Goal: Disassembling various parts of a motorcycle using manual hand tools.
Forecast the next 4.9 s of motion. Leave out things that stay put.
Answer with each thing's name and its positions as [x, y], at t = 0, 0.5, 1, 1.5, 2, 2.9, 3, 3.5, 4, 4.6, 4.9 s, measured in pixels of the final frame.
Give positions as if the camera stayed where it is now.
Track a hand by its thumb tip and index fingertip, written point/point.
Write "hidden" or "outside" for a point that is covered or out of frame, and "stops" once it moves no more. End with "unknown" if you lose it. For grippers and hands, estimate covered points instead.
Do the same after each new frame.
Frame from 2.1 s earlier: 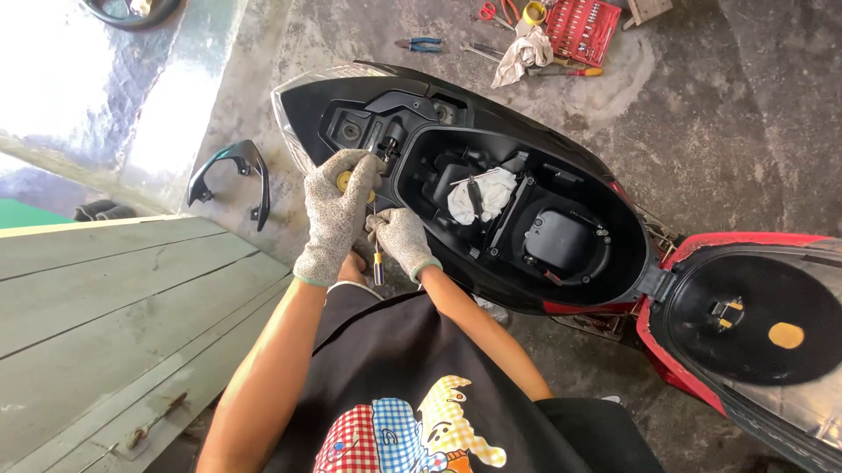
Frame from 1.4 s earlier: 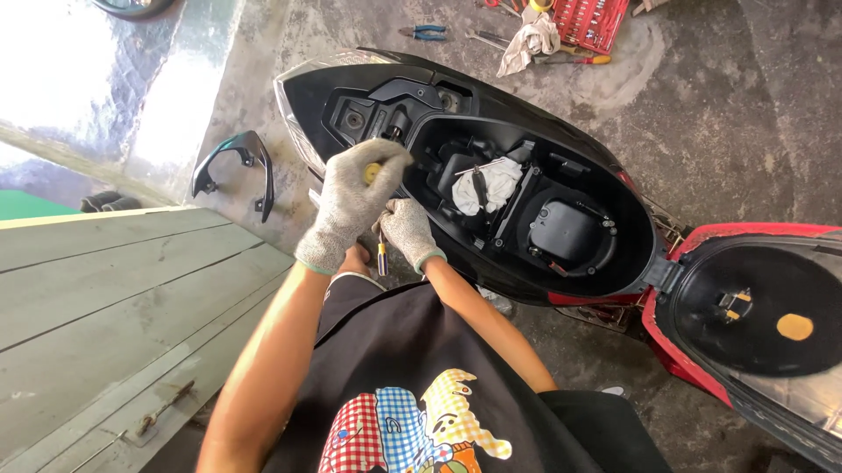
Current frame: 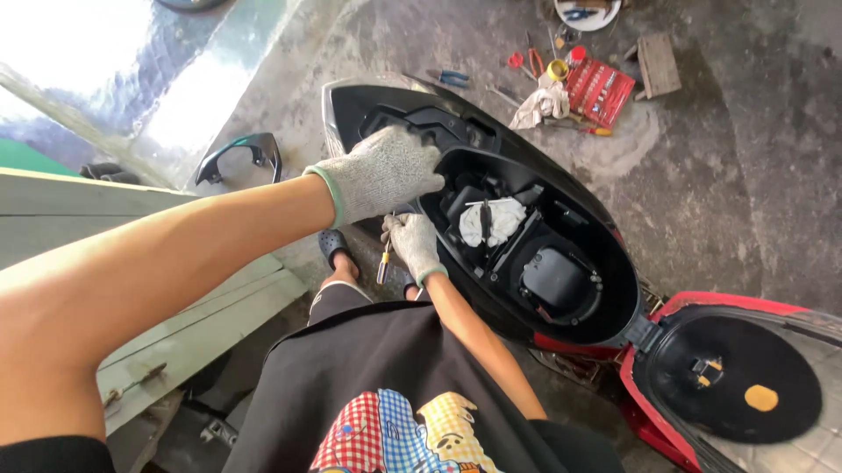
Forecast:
large yellow and black screwdriver: hidden hidden hidden hidden [380, 192] [374, 191] [374, 190] [377, 182] [308, 192] [240, 340] [228, 362]
small yellow-handled screwdriver: [385, 256] [386, 256] [386, 256] [386, 257] [387, 257] [406, 189] hidden hidden hidden hidden hidden
left hand: [408, 188]/[415, 178] [400, 192]/[395, 184] [399, 187]/[385, 170] [379, 188]/[370, 172] [376, 195]/[368, 165] [372, 175]/[351, 171] [370, 172]/[352, 170] [352, 179]/[352, 169] [284, 179]/[267, 208] [238, 323]/[245, 343] [207, 353]/[217, 369]
right hand: [386, 214]/[384, 230] [385, 216]/[383, 230] [384, 216]/[384, 231] [384, 218]/[383, 225] [383, 219]/[384, 228] [391, 203]/[398, 195] [391, 203]/[397, 197] [395, 197]/[401, 195] [443, 203]/[446, 205] [556, 275]/[554, 290] [531, 264]/[533, 276]

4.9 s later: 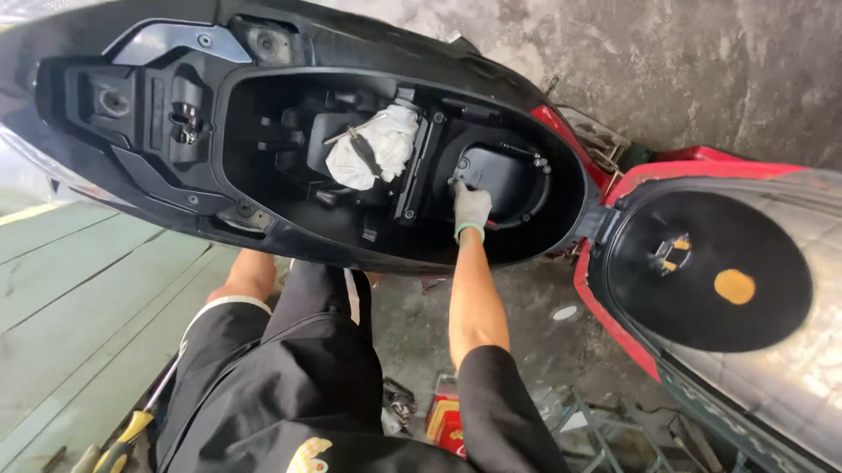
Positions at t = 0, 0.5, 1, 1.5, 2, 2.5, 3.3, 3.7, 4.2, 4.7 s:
large yellow and black screwdriver: [138, 423] [120, 385] [119, 351] [111, 352] [32, 281] outside outside outside outside [94, 356]
small yellow-handled screwdriver: hidden hidden hidden [259, 216] [260, 251] [262, 283] [250, 287] [258, 286] [269, 301] [276, 303]
black V-shaped rear cover panel: [18, 81] [18, 81] [18, 81] [18, 81] [18, 81] [18, 81] [34, 100] [29, 101] [17, 104] [17, 104]
left hand: [103, 429]/[129, 434] [139, 416]/[163, 401] [150, 376]/[167, 359] [147, 369]/[160, 354] [76, 280]/[75, 272] outside outside outside [12, 249]/[33, 248] [118, 346]/[132, 344]
right hand: [461, 180]/[469, 190] [400, 191]/[399, 188] [248, 227]/[269, 217] [252, 227]/[281, 215] [201, 240]/[226, 219] [237, 209]/[242, 220] [222, 213]/[224, 232] [227, 217]/[232, 237] [201, 242]/[210, 250] [215, 249]/[218, 239]

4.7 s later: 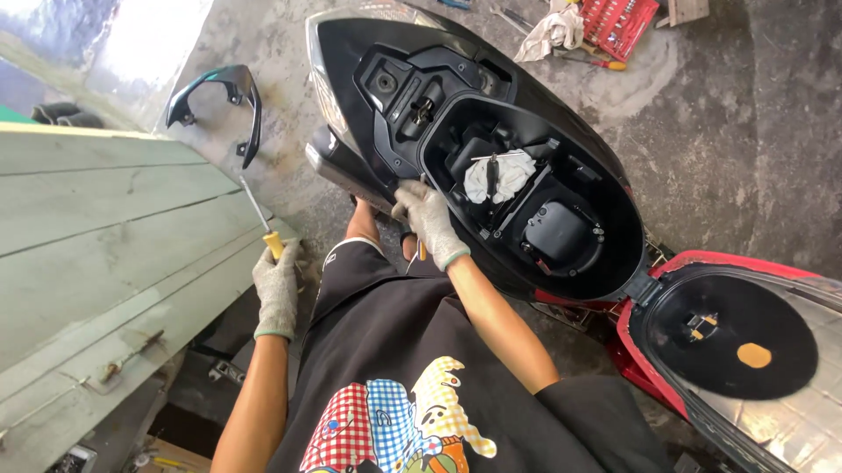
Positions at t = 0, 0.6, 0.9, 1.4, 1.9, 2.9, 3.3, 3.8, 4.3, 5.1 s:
large yellow and black screwdriver: [272, 242] [295, 195] [279, 22] outside [300, 1] [293, 37] [293, 41] [170, 44] [88, 64] [89, 40]
small yellow-handled screwdriver: [422, 247] [411, 231] [413, 231] [346, 211] [360, 198] [395, 168] [398, 188] [386, 220] hidden hidden
black V-shaped rear cover panel: [345, 53] [345, 53] [356, 61] [354, 76] [336, 31] [335, 37] [324, 41] [246, 71] [150, 44] [164, 45]
left hand: [294, 240]/[297, 244] [320, 189]/[318, 199] [333, 89]/[356, 72] [329, 42]/[354, 50] outside [290, 44]/[338, 24] [295, 49]/[338, 20] [210, 54]/[219, 47] [83, 11]/[123, 36] [97, 7]/[129, 37]
right hand: [400, 191]/[398, 186] [408, 173]/[408, 187] [410, 175]/[409, 187] [405, 166]/[387, 177] [400, 163]/[406, 170] [437, 108]/[439, 102] [412, 126]/[413, 132] [375, 163]/[384, 185] [405, 188]/[415, 180] [403, 198]/[414, 190]

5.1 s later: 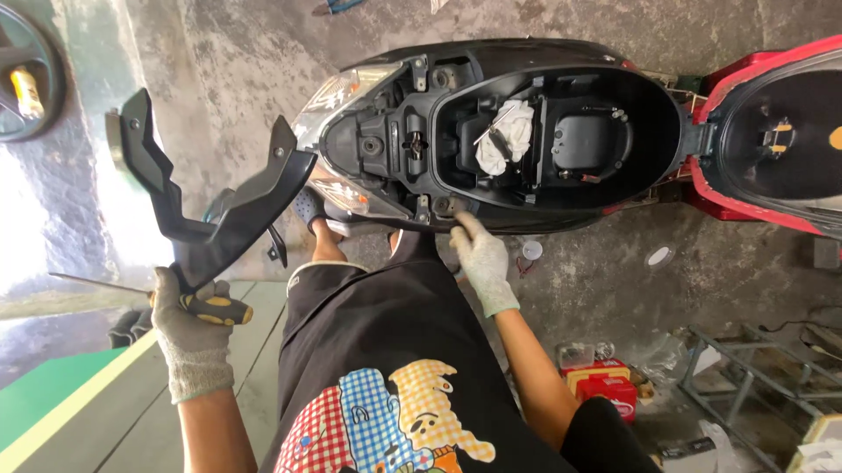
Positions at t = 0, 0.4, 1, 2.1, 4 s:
large yellow and black screwdriver: [164, 297] [177, 290] [199, 288] [249, 331] [225, 243]
black V-shaped rear cover panel: [200, 250] [215, 247] [236, 253] [253, 271] [217, 192]
left hand: [153, 270]/[184, 271] [169, 262]/[193, 268] [212, 262]/[218, 257] [255, 306]/[265, 291] [232, 231]/[235, 234]
right hand: [454, 230]/[456, 215] [456, 251]/[461, 230] [446, 245]/[441, 243] [339, 225]/[370, 247] [357, 151]/[355, 143]

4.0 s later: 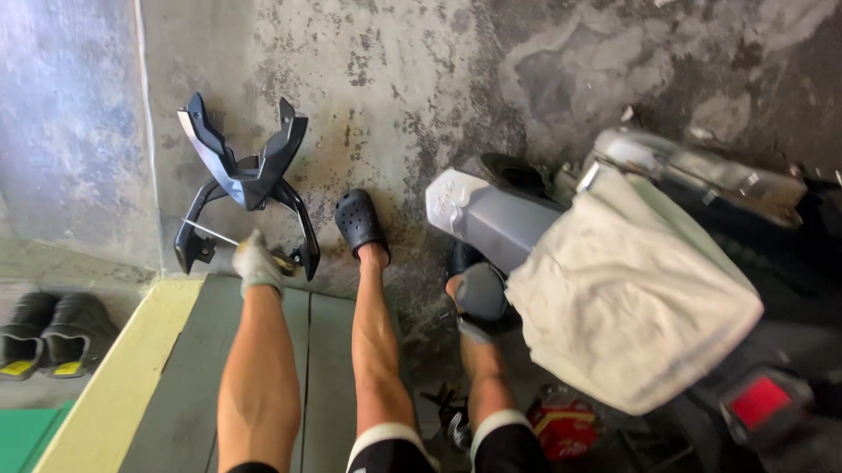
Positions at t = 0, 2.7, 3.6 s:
large yellow and black screwdriver: [245, 246] hidden outside
right hand: [795, 454]/[790, 429] [760, 310]/[768, 304] outside

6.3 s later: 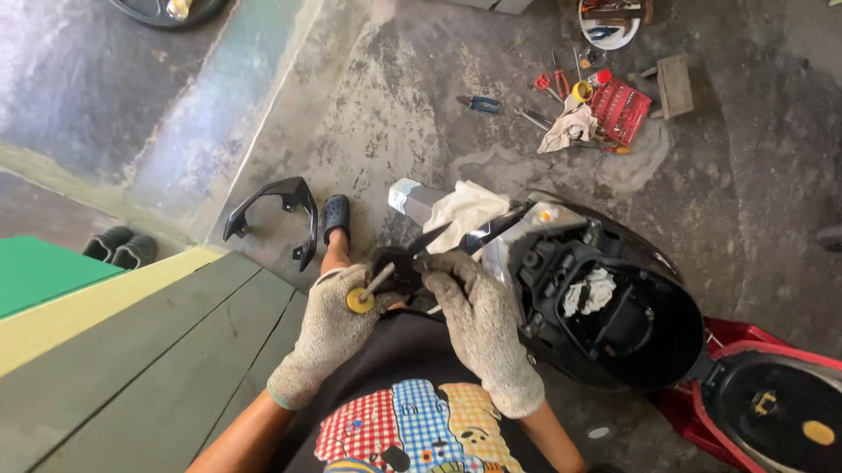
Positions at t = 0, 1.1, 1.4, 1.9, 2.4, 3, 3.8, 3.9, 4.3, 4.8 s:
large yellow and black screwdriver: [360, 298] [402, 253] [496, 240] [535, 216] [539, 387] [545, 368] [603, 217] [597, 220] [604, 231] [607, 231]
black V-shaped rear cover panel: [400, 268] [439, 318] [492, 306] [495, 268] [529, 273] [529, 273] [510, 274] [505, 271] [503, 273] [504, 282]
left hand: [397, 301]/[381, 291] [435, 268]/[428, 250] [511, 255]/[497, 254] [514, 235]/[532, 240] [556, 422]/[563, 384] [549, 378]/[555, 368] [606, 238]/[597, 229] [599, 238]/[589, 226] [604, 246]/[595, 234] [605, 232]/[594, 226]
right hand: [435, 277]/[428, 266] [564, 379]/[554, 366] [622, 402]/[612, 390] [576, 422]/[565, 410] [533, 403]/[519, 387] [555, 379]/[543, 368] [591, 238]/[584, 227] [586, 235]/[582, 227] stops

